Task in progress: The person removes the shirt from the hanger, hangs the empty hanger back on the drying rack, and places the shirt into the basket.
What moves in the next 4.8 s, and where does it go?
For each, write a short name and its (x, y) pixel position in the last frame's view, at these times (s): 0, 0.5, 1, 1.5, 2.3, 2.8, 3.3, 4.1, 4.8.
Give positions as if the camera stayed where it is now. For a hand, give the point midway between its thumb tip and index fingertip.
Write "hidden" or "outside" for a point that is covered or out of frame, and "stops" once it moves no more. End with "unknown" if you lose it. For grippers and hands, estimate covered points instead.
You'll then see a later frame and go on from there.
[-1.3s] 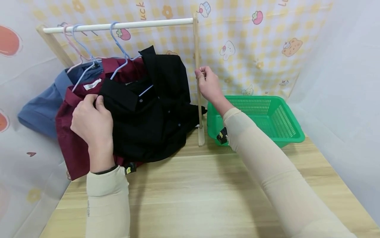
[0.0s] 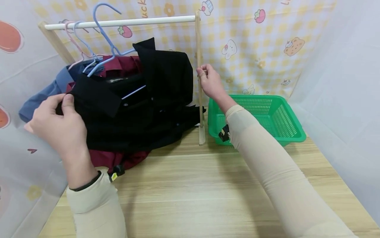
black collared shirt: (135, 111) (124, 120) (140, 132) (174, 143) (186, 149) (185, 151) (185, 152) (190, 152) (189, 151)
blue plastic hanger: (120, 75) (106, 85) (124, 105) (166, 119) (190, 125) (190, 128) (191, 128) (198, 128) (210, 131)
left hand: (62, 91) (28, 105) (54, 119) (102, 126) (119, 130) (118, 131) (118, 132) (129, 132) (140, 132)
right hand: (196, 69) (199, 64) (220, 92) (259, 117) (264, 132) (257, 136) (251, 133) (237, 125) (221, 116)

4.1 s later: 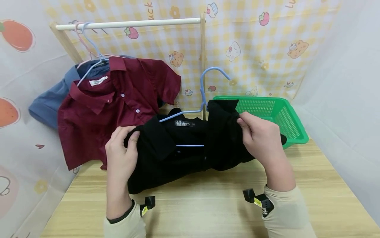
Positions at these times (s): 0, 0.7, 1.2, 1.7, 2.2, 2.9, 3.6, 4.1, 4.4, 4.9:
black collared shirt: (194, 151) (192, 150) (193, 151) (192, 150) (191, 155) (193, 157) (194, 158) (194, 158) (194, 159) (197, 160)
blue plastic hanger: (202, 128) (213, 131) (222, 130) (230, 131) (225, 134) (221, 137) (220, 137) (207, 136) (201, 135) (186, 134)
left hand: (134, 130) (145, 131) (134, 128) (142, 142) (129, 134) (154, 145) (150, 147) (138, 146) (132, 146) (115, 147)
right hand: (240, 125) (224, 116) (233, 127) (241, 119) (234, 126) (227, 130) (233, 132) (242, 132) (247, 133) (253, 133)

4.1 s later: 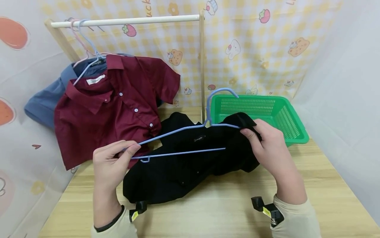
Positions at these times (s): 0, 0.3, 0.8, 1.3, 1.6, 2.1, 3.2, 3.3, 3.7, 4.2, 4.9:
black collared shirt: (192, 159) (193, 159) (196, 160) (197, 162) (197, 161) (199, 167) (199, 172) stops
blue plastic hanger: (206, 136) (200, 135) (185, 134) (170, 135) (163, 133) (161, 128) (150, 124) (148, 124) (147, 122) (141, 109) (147, 74)
left hand: (136, 147) (129, 147) (112, 148) (97, 149) (89, 148) (90, 148) (71, 149) (66, 149) (61, 149) (66, 135) (88, 98)
right hand: (242, 132) (247, 133) (253, 133) (257, 133) (256, 135) (245, 144) (238, 133) (234, 123) (209, 91) (200, 71) (200, 72)

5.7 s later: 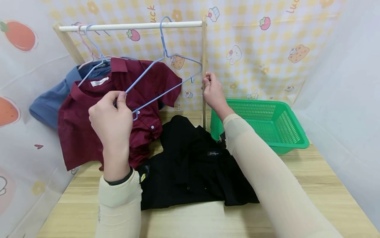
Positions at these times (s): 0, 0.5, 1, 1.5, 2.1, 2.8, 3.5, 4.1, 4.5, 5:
black collared shirt: (198, 174) (198, 174) (198, 174) (198, 174) (202, 174) (202, 174) (203, 175) (196, 181) stops
blue plastic hanger: (164, 75) (168, 78) (168, 77) (174, 74) stops
left hand: (119, 91) (126, 96) (128, 100) (170, 130) (179, 161) (181, 163) (188, 171) (196, 176) (195, 175) (194, 171)
right hand: (202, 76) (202, 76) (202, 76) (200, 100) (247, 183) (243, 179) (246, 171) (211, 182) (204, 194) (203, 196)

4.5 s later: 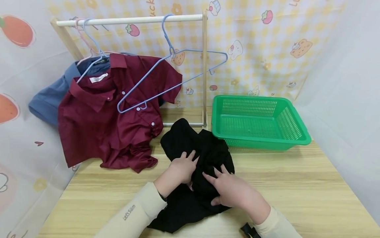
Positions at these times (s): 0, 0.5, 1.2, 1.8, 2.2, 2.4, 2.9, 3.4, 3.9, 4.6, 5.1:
black collared shirt: (196, 177) (196, 178) (195, 178) (196, 179) (205, 180) (215, 168) (214, 183) (215, 182) (219, 176) (208, 173) (202, 175)
left hand: (196, 172) (195, 168) (193, 165) (198, 174) (207, 166) (205, 147) (202, 159) (203, 178) (205, 169) (198, 167) (197, 180)
right hand: (205, 191) (204, 193) (203, 191) (208, 186) (207, 162) (210, 143) (211, 159) (228, 161) (218, 157) (202, 178) (201, 183)

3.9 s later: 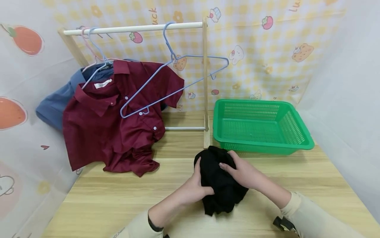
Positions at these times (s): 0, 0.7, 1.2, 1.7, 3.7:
black collared shirt: (220, 180) (208, 177) (203, 179) (206, 180) (242, 133)
left hand: (206, 173) (199, 170) (198, 184) (200, 190) (237, 128)
right hand: (219, 161) (203, 182) (202, 187) (201, 183) unknown

